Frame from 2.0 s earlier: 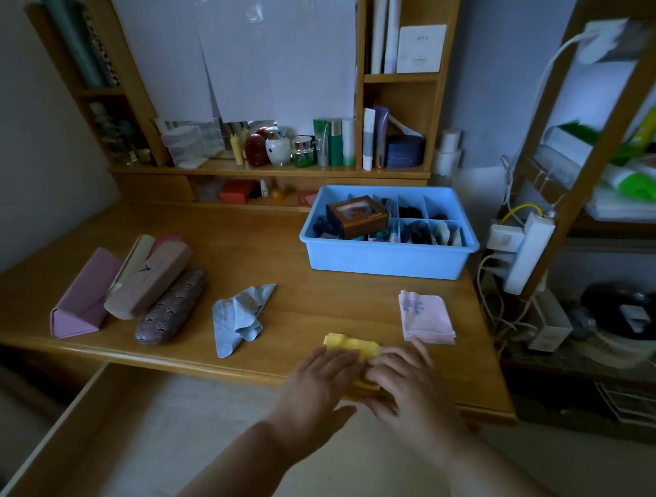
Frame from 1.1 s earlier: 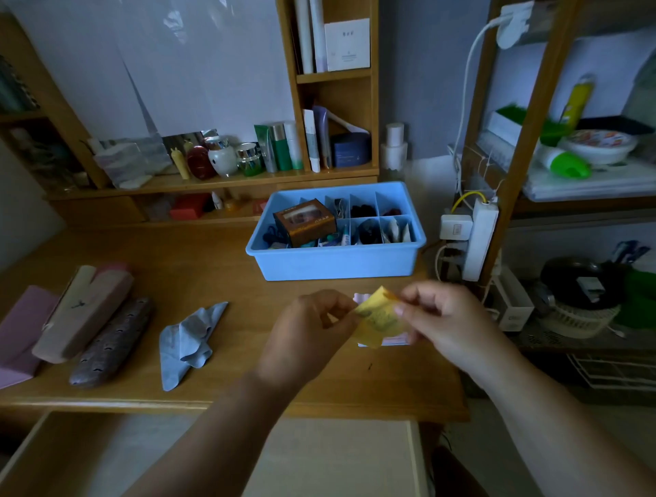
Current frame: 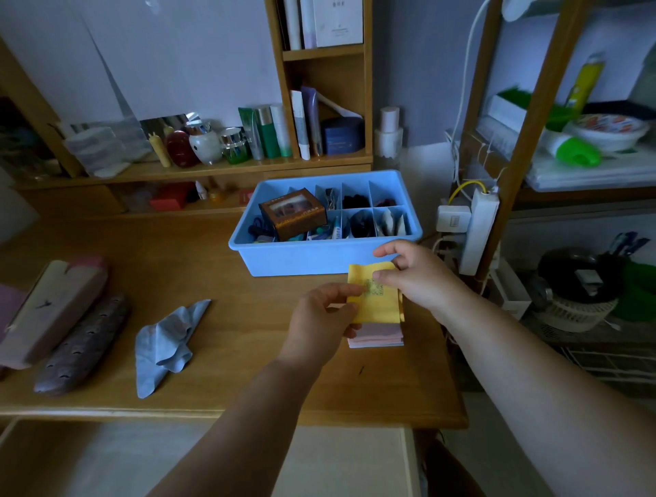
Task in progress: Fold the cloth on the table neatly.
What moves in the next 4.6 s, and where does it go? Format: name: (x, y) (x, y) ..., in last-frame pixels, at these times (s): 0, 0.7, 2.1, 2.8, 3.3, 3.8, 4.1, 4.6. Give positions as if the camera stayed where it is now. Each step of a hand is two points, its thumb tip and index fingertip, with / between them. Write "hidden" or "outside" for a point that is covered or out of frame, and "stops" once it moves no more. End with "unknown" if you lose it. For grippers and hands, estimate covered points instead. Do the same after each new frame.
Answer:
yellow cleaning cloth: (374, 294) (372, 311) stops
light blue cleaning cloth: (169, 343) (169, 343) (170, 334) (242, 371) (275, 376) (276, 376) (276, 379) (278, 381)
left hand: (352, 303)/(363, 289) (357, 317)/(361, 297) (161, 311)/(157, 321) (200, 339)/(206, 349) (225, 350)/(226, 362) (231, 388)/(234, 384) (226, 401)/(232, 398) (228, 408)/(238, 411)
right hand: (369, 272)/(371, 253) (372, 290)/(369, 276) (206, 342)/(202, 309) (290, 328)/(288, 347) (295, 325)/(298, 335) (306, 359)/(308, 372) (310, 380)/(316, 388) (316, 384)/(322, 393)

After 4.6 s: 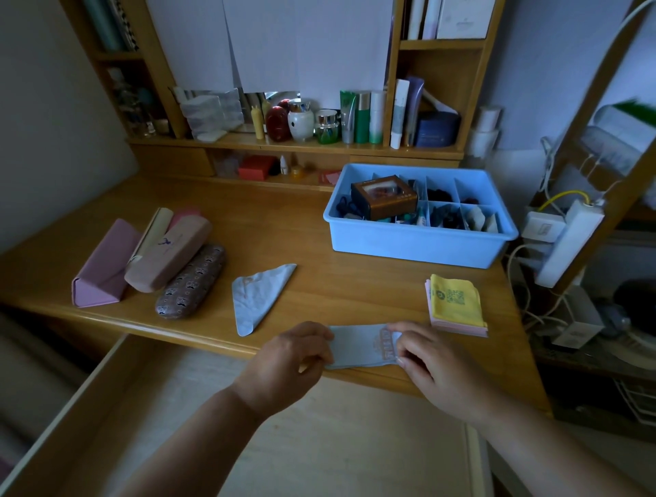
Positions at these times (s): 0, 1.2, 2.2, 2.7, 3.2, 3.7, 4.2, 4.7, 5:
light blue cleaning cloth: (363, 345) (361, 349) (380, 488) outside outside outside (453, 377) (457, 298) (457, 299)
left hand: (319, 359)/(330, 363) (344, 328)/(340, 329) (356, 467)/(353, 484) outside/(390, 486) outside/(353, 440) outside (431, 391)/(443, 397) (409, 321)/(427, 314) (301, 323)/(302, 310)
right hand: (399, 355)/(407, 363) (380, 319)/(379, 315) (393, 472)/(387, 482) (395, 476)/(375, 491) outside outside (474, 395)/(469, 394) (469, 341)/(461, 321) (381, 374)/(373, 365)

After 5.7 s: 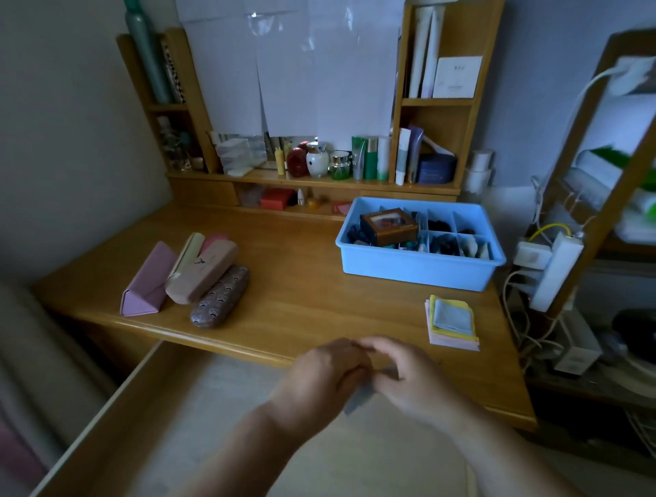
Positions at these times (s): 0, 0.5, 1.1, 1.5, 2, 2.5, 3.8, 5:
light blue cleaning cloth: (364, 389) (392, 446) (376, 424) (370, 391) (365, 347) (364, 342) (361, 333) (365, 388)
left hand: (363, 367)/(369, 371) (385, 416)/(381, 415) (328, 402)/(337, 409) (333, 351)/(330, 368) (332, 369)/(337, 365) (329, 333)/(318, 345) (382, 350)/(378, 320) (328, 382)/(335, 392)
right hand: (366, 374)/(346, 346) (384, 429)/(391, 424) (388, 428)/(416, 438) (399, 361)/(395, 369) (390, 377)/(393, 375) (384, 328)/(394, 340) (355, 393)/(356, 359) (393, 383)/(390, 395)

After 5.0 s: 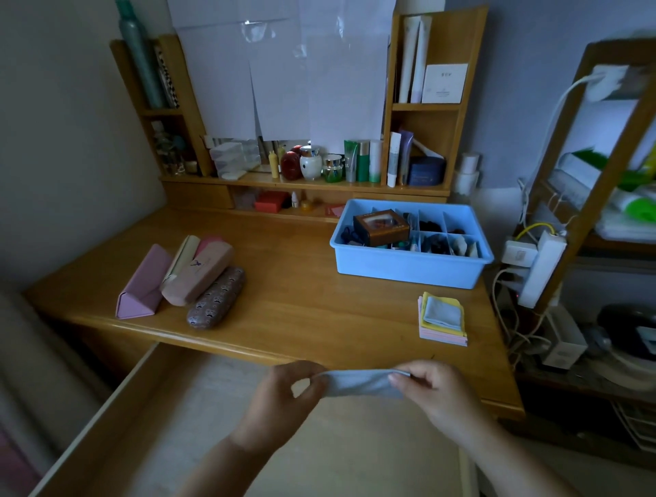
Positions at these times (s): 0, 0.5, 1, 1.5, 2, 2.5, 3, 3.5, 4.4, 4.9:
light blue cleaning cloth: (360, 383) (369, 443) (360, 433) (360, 423) (361, 408) (360, 404) (352, 394) (366, 429) (443, 312) (439, 314)
left hand: (324, 378)/(331, 387) (352, 432)/(339, 424) (331, 426)/(343, 421) (324, 405)/(324, 410) (318, 390)/(323, 406) (361, 409)/(366, 415) (369, 420)/(377, 412) (357, 407)/(352, 419) (424, 309)/(436, 297) (427, 309)/(409, 301)
right hand: (387, 377)/(384, 389) (388, 412)/(382, 427) (392, 410)/(385, 421) (392, 408)/(386, 401) (397, 400)/(398, 400) (370, 398)/(356, 415) (370, 394)/(350, 401) (375, 394)/(370, 416) (455, 324)/(447, 314) (453, 313)/(449, 312)

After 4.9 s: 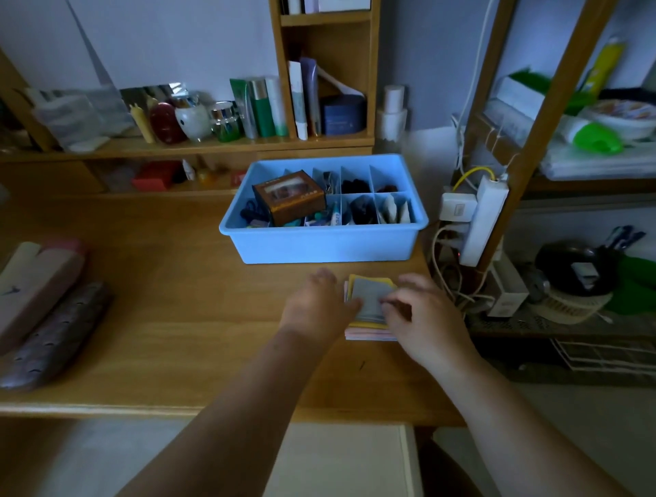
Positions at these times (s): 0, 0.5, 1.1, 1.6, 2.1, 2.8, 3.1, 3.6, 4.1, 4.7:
yellow cleaning cloth: (369, 324) (312, 360) (240, 418) outside outside outside outside outside outside outside
light blue cleaning cloth: hidden hidden (188, 486) outside outside outside outside hidden hidden hidden
light blue cleaning cloth: (370, 301) (313, 337) (234, 435) outside outside outside outside outside outside outside
folded pink cloths: (369, 335) (313, 380) (211, 450) outside outside outside (203, 491) outside outside outside
left hand: (355, 297)/(335, 289) (306, 339)/(286, 332) (172, 454)/(185, 428) outside outside outside outside outside outside outside
right hand: (385, 300)/(381, 297) (323, 349)/(312, 338) (210, 436)/(187, 445) outside outside outside outside outside outside outside

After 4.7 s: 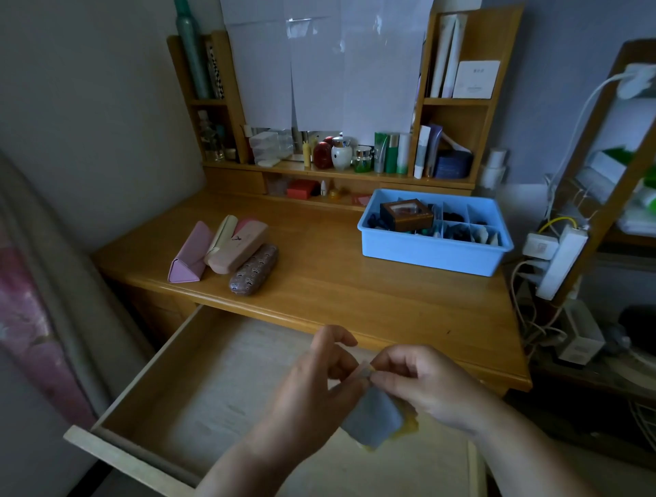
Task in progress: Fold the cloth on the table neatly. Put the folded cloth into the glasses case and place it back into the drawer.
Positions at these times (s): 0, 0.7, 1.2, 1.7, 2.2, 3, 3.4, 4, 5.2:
yellow cleaning cloth: (404, 420) (363, 409) (366, 317) (381, 314) stops
light blue cleaning cloth: (371, 412) (365, 378) (370, 298) (378, 304) stops
folded pink cloths: (370, 350) (358, 345) (368, 333) (354, 314) stops
patterned mauve glasses case: (254, 270) (254, 270) (254, 270) (257, 260) (315, 262) (355, 312) (347, 330) (351, 345) (326, 271)
left hand: (365, 373)/(355, 345) (366, 375)/(344, 327) (322, 331)/(317, 317) (265, 277)/(233, 264) (315, 278)/(294, 265) (351, 308)/(367, 310) (360, 315)/(351, 306) (339, 316)/(346, 310) (299, 274)/(300, 253)
right hand: (362, 375)/(362, 383) (369, 370)/(365, 356) (374, 297)/(374, 295) (396, 305)/(399, 296) (371, 281)/(368, 279) (355, 318)/(347, 301) (359, 320)/(341, 301) (373, 320)/(343, 321) (400, 301)/(398, 296)

